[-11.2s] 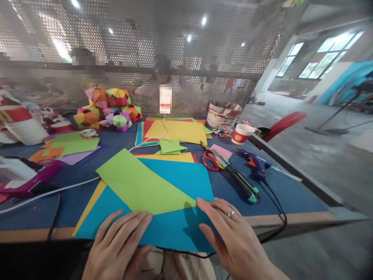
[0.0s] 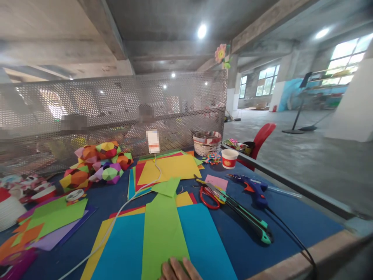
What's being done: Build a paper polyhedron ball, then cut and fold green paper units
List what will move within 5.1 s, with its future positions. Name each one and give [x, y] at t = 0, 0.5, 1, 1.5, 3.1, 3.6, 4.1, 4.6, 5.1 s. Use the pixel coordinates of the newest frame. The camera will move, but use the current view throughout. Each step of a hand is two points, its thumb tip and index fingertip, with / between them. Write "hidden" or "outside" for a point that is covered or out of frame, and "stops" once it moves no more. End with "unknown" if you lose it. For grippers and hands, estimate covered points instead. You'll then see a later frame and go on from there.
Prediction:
long green paper strip: hidden hidden [163, 240] [163, 244] [164, 242] [170, 246] [175, 251] [175, 240] [176, 242]
black and green utility knife: [245, 218] [245, 218] [245, 218] [245, 218] [245, 218] [239, 213] [240, 216] [239, 264] [242, 273]

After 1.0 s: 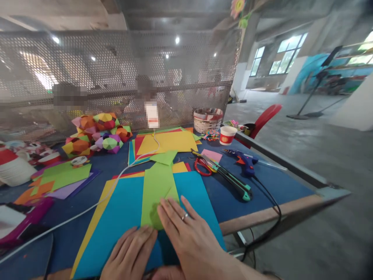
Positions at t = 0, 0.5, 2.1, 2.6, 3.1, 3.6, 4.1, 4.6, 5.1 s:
long green paper strip: [159, 194] [159, 197] [160, 197] [164, 200] [169, 203] [169, 194] [170, 196] [166, 193] [166, 195]
black and green utility knife: [231, 180] [231, 180] [231, 180] [228, 178] [227, 180] [221, 212] [222, 218] [220, 221] [219, 223]
left hand: [159, 266]/[158, 237] [186, 271]/[179, 231] unknown
right hand: [158, 254]/[158, 209] [163, 269]/[164, 208] [181, 250]/[176, 214] [229, 181]/[231, 169] [229, 185]/[224, 169] [230, 216]/[213, 199] [237, 225]/[217, 209] [235, 228]/[214, 212] [229, 235]/[212, 214]

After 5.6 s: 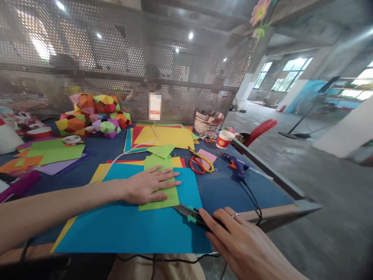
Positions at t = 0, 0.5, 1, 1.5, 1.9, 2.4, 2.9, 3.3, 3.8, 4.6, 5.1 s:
black and green utility knife: [202, 220] [193, 220] [188, 222] [182, 219] [178, 220] [173, 221] [169, 221] [168, 218] [193, 202] [221, 188] [221, 188]
green paper triangle: hidden hidden hidden hidden hidden hidden hidden hidden hidden [163, 183] [170, 167]
right hand: [210, 230]/[198, 211] [202, 234]/[193, 213] [196, 234]/[187, 213] [191, 233]/[182, 212] [186, 233]/[178, 212] [181, 234]/[174, 213] [175, 229]/[169, 212] [174, 229]/[166, 211] [198, 211]/[189, 192] [176, 190]/[164, 179] [168, 193]/[165, 182]

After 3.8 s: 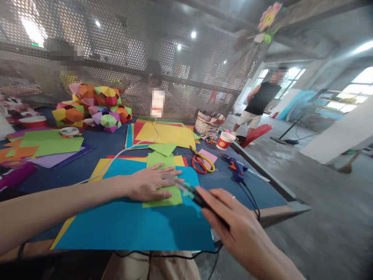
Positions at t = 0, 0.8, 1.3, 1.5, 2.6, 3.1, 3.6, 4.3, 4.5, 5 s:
black and green utility knife: [201, 201] [225, 189] stops
green paper triangle: hidden [166, 181] [176, 163] [180, 153] [171, 163] [171, 161] [165, 144] [159, 135] stops
left hand: [172, 198]/[184, 181] [167, 193]/[160, 188] [176, 166]/[173, 166] [175, 160]/[175, 162] [177, 171]/[171, 170] [176, 169]/[168, 168] [163, 139]/[163, 140] [166, 162]/[168, 153] [168, 168]/[170, 159] [158, 164]/[158, 154]
right hand: [206, 210]/[196, 191] [182, 189]/[169, 177] [173, 191]/[169, 180] [173, 187]/[170, 175] [172, 194]/[168, 183] [171, 194]/[167, 182] [171, 194]/[167, 183] [171, 195]/[167, 182] [171, 195]/[167, 183] [166, 203]/[167, 183]

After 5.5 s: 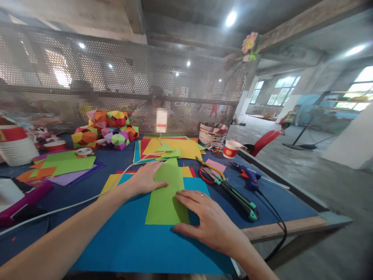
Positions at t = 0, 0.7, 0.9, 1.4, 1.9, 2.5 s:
long green paper strip: [166, 194] [163, 197] [163, 214] [164, 211] [161, 206] [162, 200]
left hand: [168, 184]/[166, 164] [163, 165]/[160, 169] [164, 165]/[159, 166] [171, 169]/[167, 164] [146, 269]/[164, 217] [143, 217]/[161, 215]
right hand: [171, 231]/[173, 198] [181, 220]/[173, 212] [177, 238]/[173, 221] [177, 263]/[167, 215] [179, 230]/[171, 216] [170, 278]/[167, 209]

